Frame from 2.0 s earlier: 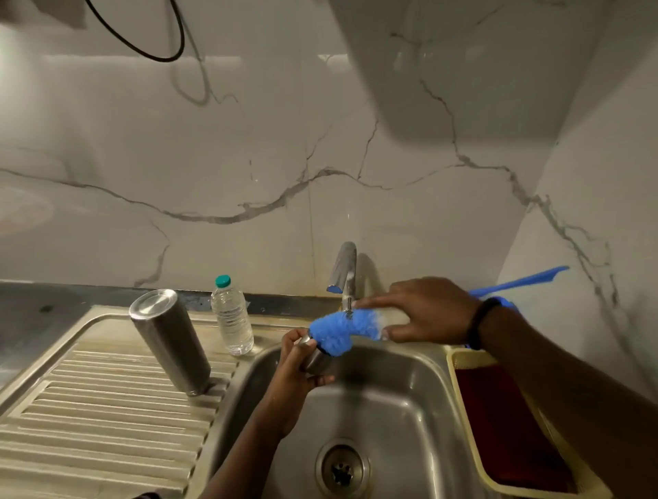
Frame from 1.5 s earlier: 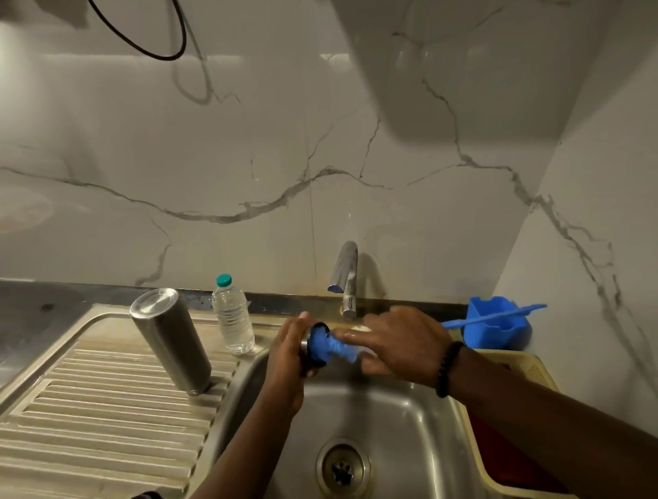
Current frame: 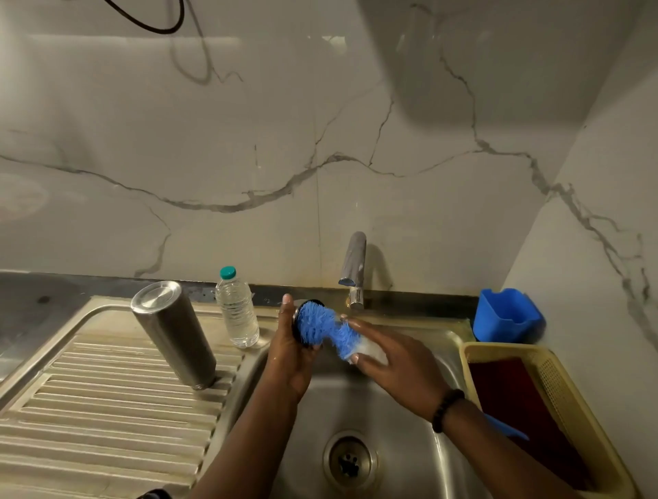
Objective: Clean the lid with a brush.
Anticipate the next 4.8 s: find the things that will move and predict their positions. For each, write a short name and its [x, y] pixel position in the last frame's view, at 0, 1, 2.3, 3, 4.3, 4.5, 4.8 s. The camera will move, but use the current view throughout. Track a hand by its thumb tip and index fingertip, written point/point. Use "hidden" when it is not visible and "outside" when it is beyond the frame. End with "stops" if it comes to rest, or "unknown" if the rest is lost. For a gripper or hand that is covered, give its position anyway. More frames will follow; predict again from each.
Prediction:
blue and white bottle brush: [368, 352] [357, 349] [366, 361] [369, 365] [376, 364] [366, 369] [353, 373]
steel cup-shaped flask lid: [306, 322] [301, 337] [305, 339] [307, 339] [310, 328] [307, 350] [307, 355]
left hand: [292, 296]/[318, 306] [295, 314]/[300, 317] [307, 318]/[314, 321] [315, 325]/[313, 327] [296, 327]/[308, 325] [299, 328]/[313, 324] [292, 330]/[313, 329]
right hand: [352, 356]/[346, 316] [342, 353]/[353, 316] [352, 362]/[362, 333] [356, 365]/[363, 338] [362, 366]/[371, 335] [353, 370]/[360, 337] [339, 377]/[349, 339]

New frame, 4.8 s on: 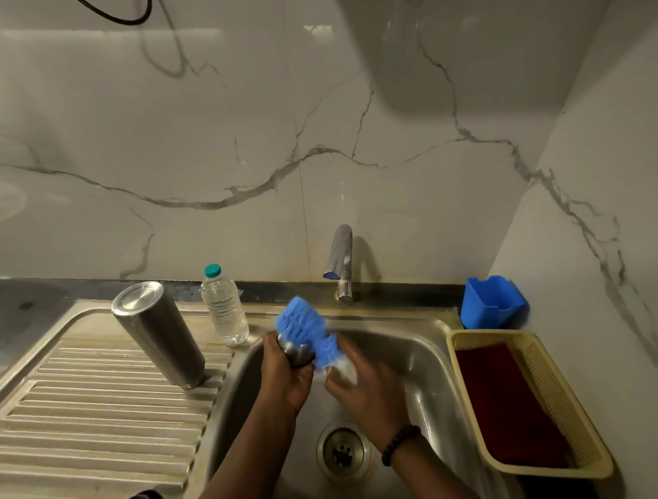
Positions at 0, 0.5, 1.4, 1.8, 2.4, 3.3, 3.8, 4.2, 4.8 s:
blue and white bottle brush: [341, 366] [347, 364] [344, 348] [348, 346] [361, 350] [357, 348] [364, 358] [352, 354] [357, 338]
steel cup-shaped flask lid: [296, 350] [291, 347] [299, 334] [299, 328] [299, 334] [316, 343] [305, 330] [315, 338] [308, 334]
left hand: [280, 325]/[302, 324] [276, 326]/[296, 326] [286, 321]/[304, 323] [300, 326]/[301, 317] [325, 342]/[287, 311] [341, 363]/[311, 323] [326, 351]/[306, 321] [332, 361]/[320, 323] [325, 328]/[308, 318]
right hand: [328, 371]/[337, 332] [330, 371]/[334, 339] [329, 351]/[331, 322] [334, 345]/[333, 335] [346, 353]/[348, 327] [342, 351]/[345, 319] [352, 358]/[353, 322] [341, 347]/[332, 320] [346, 347]/[330, 324]

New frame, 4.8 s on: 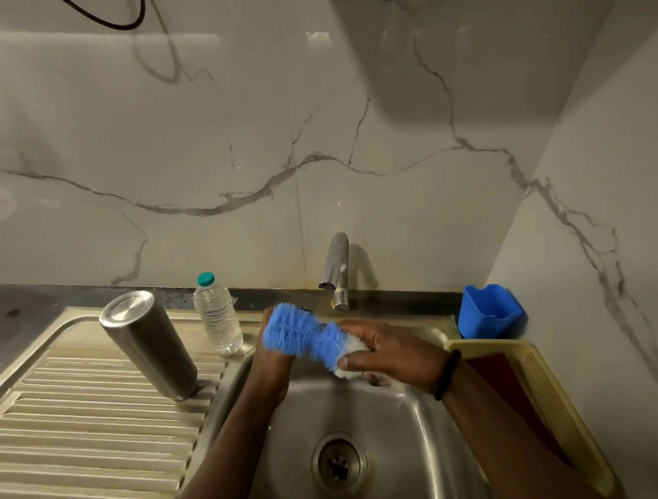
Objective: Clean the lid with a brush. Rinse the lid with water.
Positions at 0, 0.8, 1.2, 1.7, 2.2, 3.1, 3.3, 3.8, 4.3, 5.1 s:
blue and white bottle brush: [352, 354] [366, 357] [484, 279] [529, 265] [495, 259] stops
steel cup-shaped flask lid: [302, 344] [293, 339] [342, 331] [350, 336] [339, 332] [326, 328] [329, 326] [330, 323] [322, 331] [324, 324]
left hand: [320, 339]/[302, 327] [278, 324]/[305, 332] [348, 328]/[329, 326] [363, 335]/[338, 324] [366, 344]/[335, 321] [347, 345]/[327, 315] [350, 343]/[329, 313] [350, 341]/[330, 311] [346, 354]/[329, 316] [340, 343]/[335, 306]
right hand: [342, 360]/[325, 335] [351, 354]/[356, 318] [476, 275]/[467, 256] [494, 282]/[492, 272] [477, 281]/[461, 279] [340, 293]/[337, 308] [338, 294]/[336, 309] [332, 297]/[334, 305] [331, 325]/[335, 339] [320, 328]/[318, 333]

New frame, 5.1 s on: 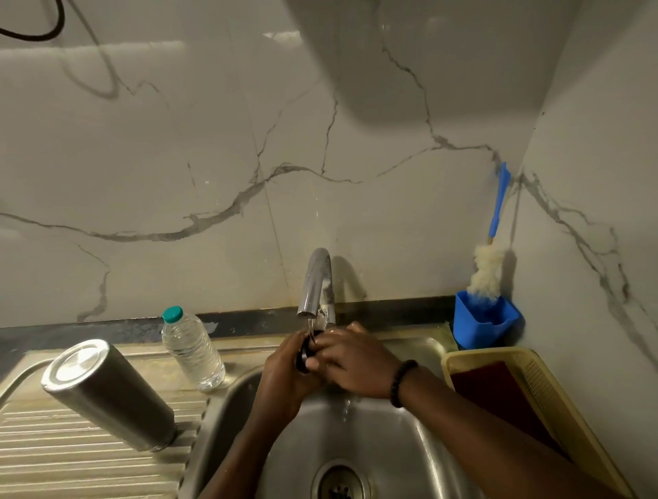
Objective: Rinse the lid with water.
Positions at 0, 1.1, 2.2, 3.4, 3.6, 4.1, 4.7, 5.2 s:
steel cup-shaped flask lid: [308, 353] [315, 362] [330, 362] [327, 367] [331, 361] [319, 372] [322, 365] [321, 364]
left hand: [328, 371]/[320, 330] [328, 378]/[319, 341] [318, 343]/[332, 343] [308, 343]/[325, 350] [336, 364]/[330, 347] [306, 344]/[310, 352] [315, 355]/[324, 353] [302, 357]/[318, 365]
right hand: [304, 360]/[303, 363] [311, 368]/[320, 353] [320, 355]/[320, 357] [341, 347]/[311, 369] [343, 349]/[312, 366] [319, 357]/[311, 353] [332, 341]/[314, 355] [312, 371]/[320, 339]

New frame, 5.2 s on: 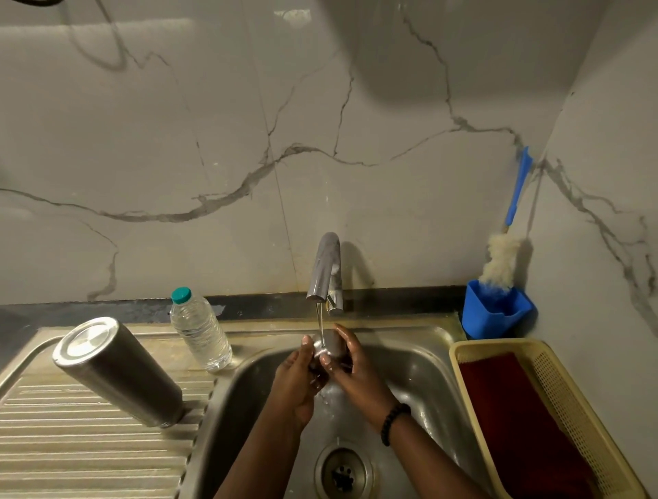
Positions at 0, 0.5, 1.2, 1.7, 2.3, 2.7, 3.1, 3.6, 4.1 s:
steel cup-shaped flask lid: [329, 349] [331, 358] [331, 350] [325, 344] [324, 346] [325, 348] [323, 358] [328, 367] [308, 353]
left hand: [309, 341]/[326, 350] [306, 345]/[333, 353] [317, 335]/[328, 334] [341, 362]/[322, 336] [335, 365]/[325, 334] [340, 367]/[328, 337] [346, 364]/[324, 348] [337, 384]/[322, 346] [326, 371]/[307, 337]
right hand: [320, 355]/[328, 324] [342, 333]/[324, 345] [344, 335]/[327, 340] [337, 337]/[330, 339] [311, 363]/[314, 359] [318, 332]/[313, 355] [340, 313]/[332, 302] [328, 297]/[328, 295] [335, 300]/[341, 304]

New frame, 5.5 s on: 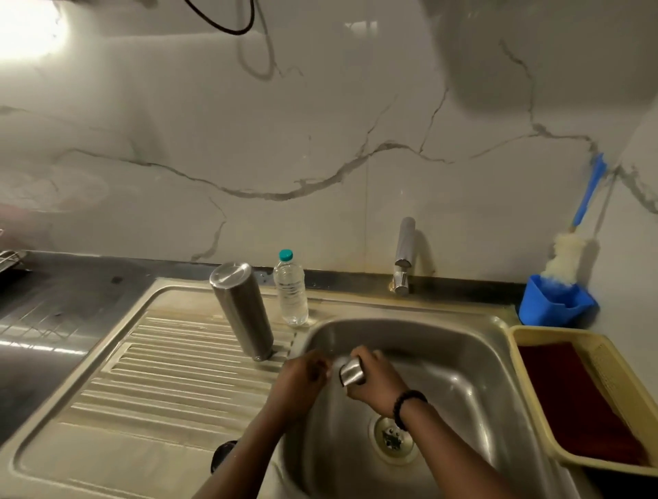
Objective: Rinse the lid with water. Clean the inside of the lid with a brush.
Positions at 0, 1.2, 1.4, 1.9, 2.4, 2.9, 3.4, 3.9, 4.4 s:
steel cup-shaped flask lid: [353, 372] [246, 403] stops
black flask stopper lid: [223, 456] [256, 390] [293, 368] [392, 326] [422, 312] [439, 316] [425, 318] [425, 313] [439, 304]
left hand: [325, 372]/[330, 367] [252, 380]/[262, 373] [278, 353]/[303, 347] [371, 325]/[377, 321] [402, 323]/[398, 306] [425, 320]/[422, 301] [407, 302]/[414, 308] [431, 318]/[425, 297] [451, 315]/[441, 291]
right hand: [345, 389]/[349, 362] [285, 374]/[267, 353] [309, 372]/[291, 342] [380, 346]/[383, 306] [417, 326]/[413, 295] [440, 298]/[418, 300] [433, 300]/[410, 312] [446, 295]/[418, 297] [546, 259]/[525, 244]

